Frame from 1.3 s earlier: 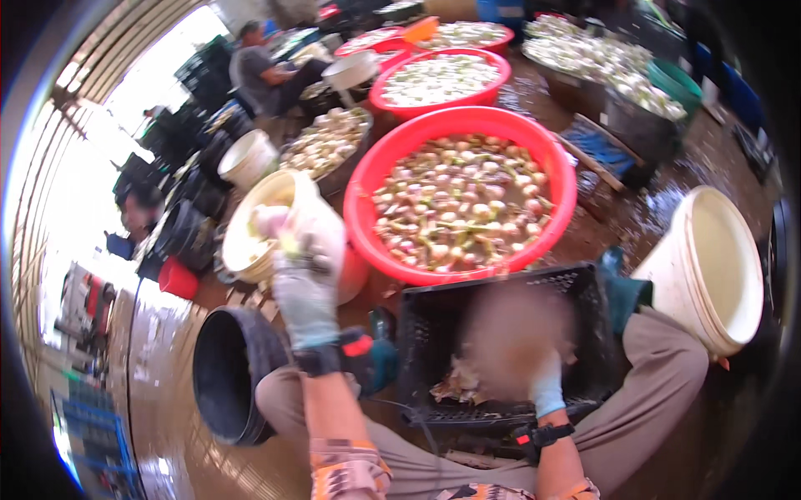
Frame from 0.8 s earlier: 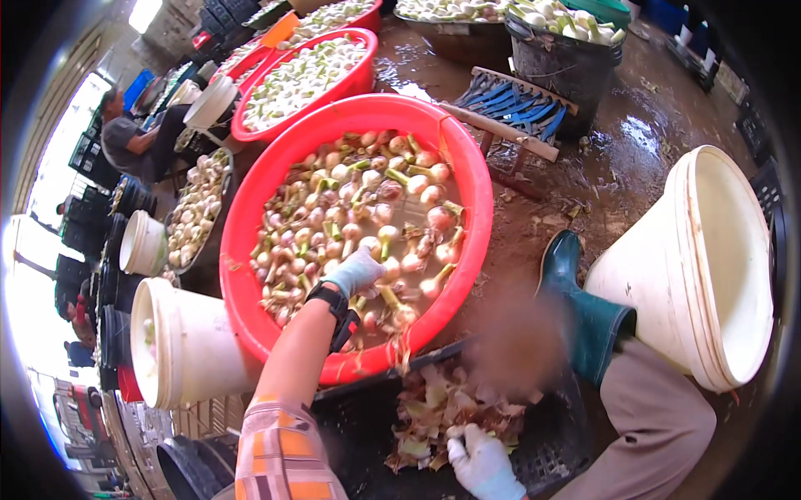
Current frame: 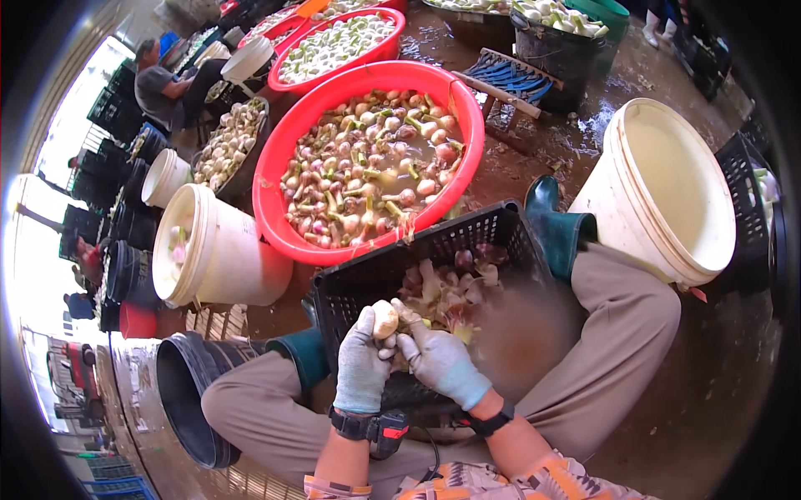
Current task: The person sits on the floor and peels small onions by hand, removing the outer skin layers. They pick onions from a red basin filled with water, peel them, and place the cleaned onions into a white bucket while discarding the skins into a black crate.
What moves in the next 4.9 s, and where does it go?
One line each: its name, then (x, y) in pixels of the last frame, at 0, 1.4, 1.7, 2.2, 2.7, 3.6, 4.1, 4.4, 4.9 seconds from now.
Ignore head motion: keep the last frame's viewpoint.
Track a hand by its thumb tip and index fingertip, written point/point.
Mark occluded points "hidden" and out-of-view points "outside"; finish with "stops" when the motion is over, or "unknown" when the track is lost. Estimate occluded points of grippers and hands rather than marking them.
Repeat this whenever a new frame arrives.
small white onion with green stem: (383, 320) (407, 326) (389, 326) (412, 324) (378, 323) (422, 313) (213, 272) hidden hidden
left hand: (362, 313)/(386, 312) (406, 345)/(404, 329) (385, 347)/(383, 325) (403, 346)/(397, 330) (375, 348)/(372, 327) (418, 342)/(413, 320) (217, 299)/(225, 281) (295, 179)/(304, 176) (400, 207)/(387, 193)
right hand: (402, 340)/(401, 303) (441, 319)/(445, 319) (427, 331)/(441, 318) (439, 323)/(439, 325) (395, 338)/(404, 323) (446, 308)/(448, 306) (439, 307)/(450, 317) (446, 312)/(453, 316) (447, 311)/(449, 313)

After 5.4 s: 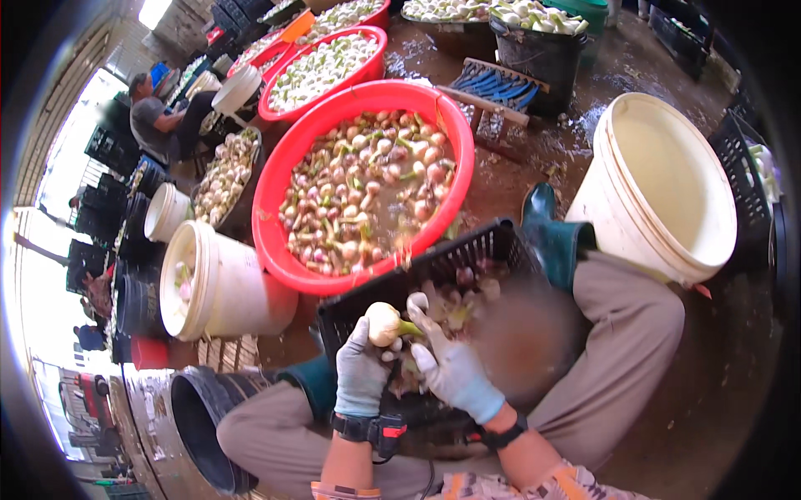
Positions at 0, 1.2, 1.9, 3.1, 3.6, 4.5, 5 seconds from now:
small white onion with green stem: (386, 324) (410, 362) (416, 351) (400, 350) (420, 354) (440, 334) (177, 382)
left hand: (358, 318)/(386, 313) (382, 377)/(379, 351) (425, 375)/(416, 348) (403, 374)/(412, 354) (411, 374)/(424, 369) (439, 362)/(436, 346) (187, 355)/(196, 337)
right hand: (416, 351)/(418, 313) (427, 356)/(422, 354) (426, 359)/(428, 351) (416, 363)/(422, 350) (452, 337)/(454, 336) (438, 345)/(451, 315) (457, 318)/(453, 316)

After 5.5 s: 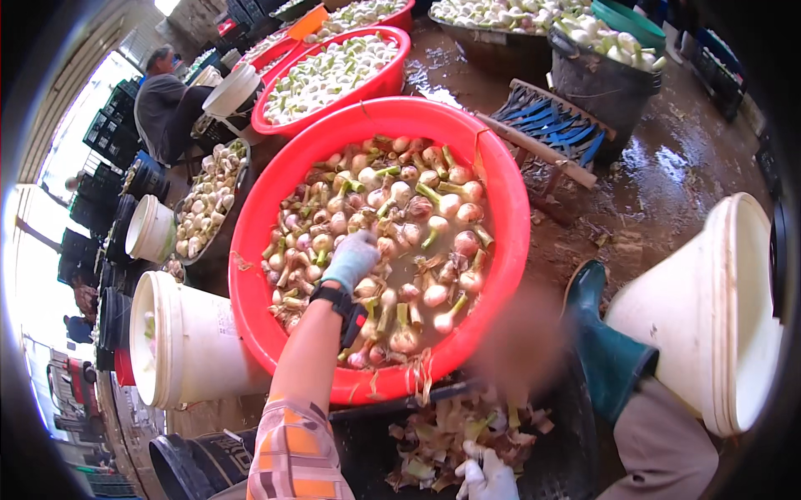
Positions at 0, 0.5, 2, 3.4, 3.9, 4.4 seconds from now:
small white onion with green stem: hidden hidden outside (420, 479) (392, 488) outside
left hand: (378, 250)/(376, 241) (419, 250)/(410, 225) outside/(405, 489) outside/(419, 476) outside/(409, 494) (141, 480)/(140, 467)
right hand: (474, 465)/(469, 447) (493, 453)/(486, 438) outside (442, 485)/(449, 479) (512, 438)/(513, 438) (462, 461)/(459, 455)

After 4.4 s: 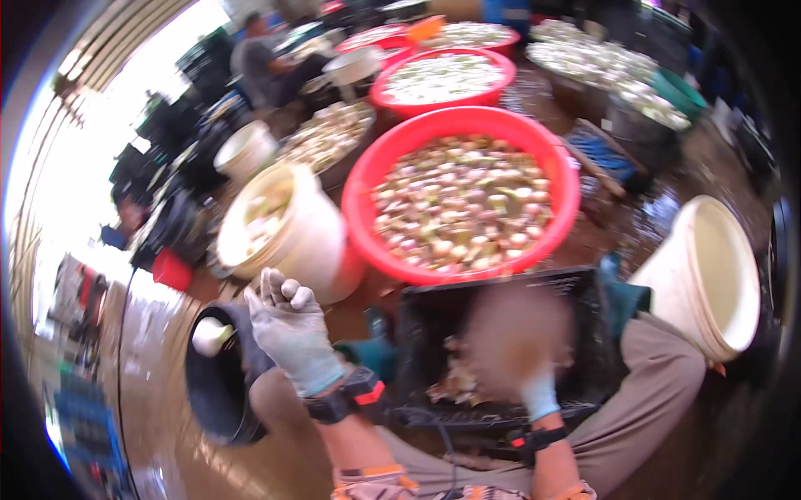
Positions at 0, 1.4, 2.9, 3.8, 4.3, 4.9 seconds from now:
small white onion with green stem: hidden (499, 294) (497, 361) (504, 353) (481, 349) (317, 312)
left hand: (245, 292)/(263, 273) (477, 285)/(497, 283) (490, 381)/(491, 368) (502, 377)/(493, 357) (472, 364)/(479, 355) (315, 334)/(332, 325)
right hand: (516, 357)/(515, 352) (531, 351)/(548, 317) (495, 372)/(501, 364) (523, 359)/(524, 359) (529, 352)/(538, 349) (547, 342)/(537, 343)

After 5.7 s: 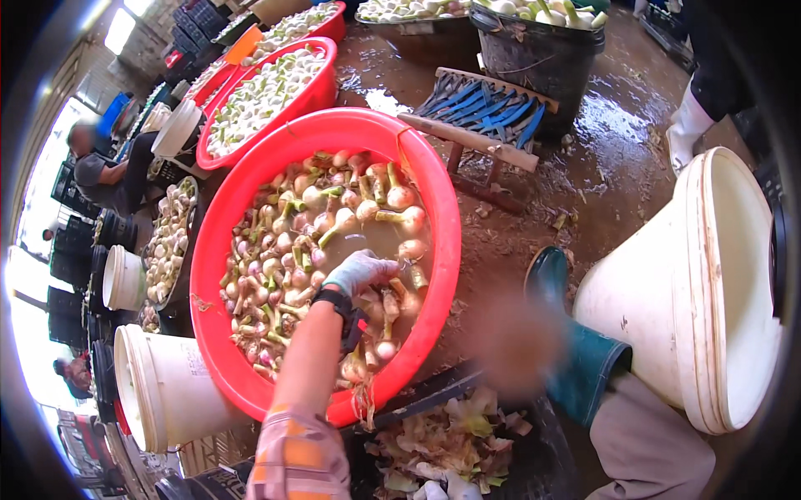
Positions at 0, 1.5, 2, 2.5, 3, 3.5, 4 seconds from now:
pinkish onion with thick stem: hidden outside outside outside outside outside (417, 493)
left hand: (398, 268)/(388, 266) outside outside outside outside outside outside/(402, 487)
right hand: (433, 481)/(422, 469) outside outside outside/(445, 492) outside/(395, 492) outside outside/(421, 495)

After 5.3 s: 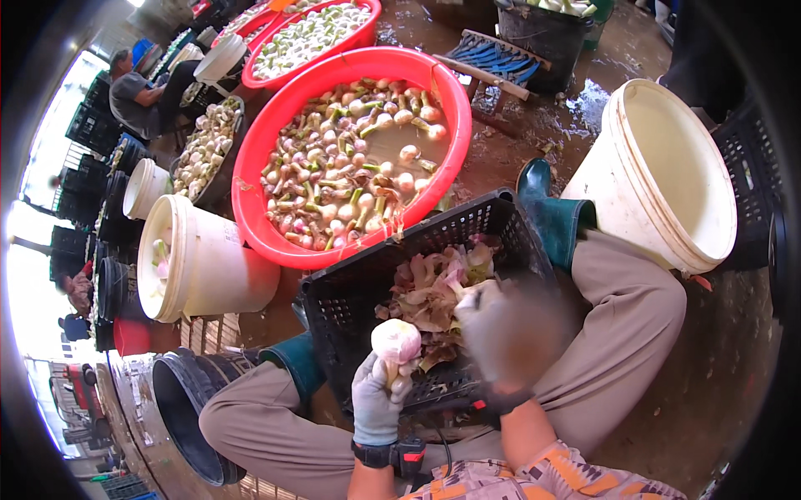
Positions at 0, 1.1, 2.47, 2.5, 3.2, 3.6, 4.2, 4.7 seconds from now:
pinkish onion with thick stem: (396, 341) (415, 346) hidden hidden hidden hidden hidden hidden
small tan onion with stem: hidden hidden hidden hidden (410, 192) (388, 258) (384, 364) (400, 365)
left hand: (377, 360)/(397, 346) (387, 360)/(419, 363) (361, 147)/(362, 148) (377, 148)/(376, 149) (414, 209)/(414, 192) (370, 236)/(390, 250) (368, 321)/(394, 347) (402, 333)/(416, 349)
right hand: (471, 295)/(472, 299) (426, 322)/(426, 322) (445, 325)/(447, 314) (441, 328)/(442, 318) (445, 312)/(440, 305) (452, 315)/(453, 269) (407, 362)/(397, 339) (418, 367)/(416, 349)

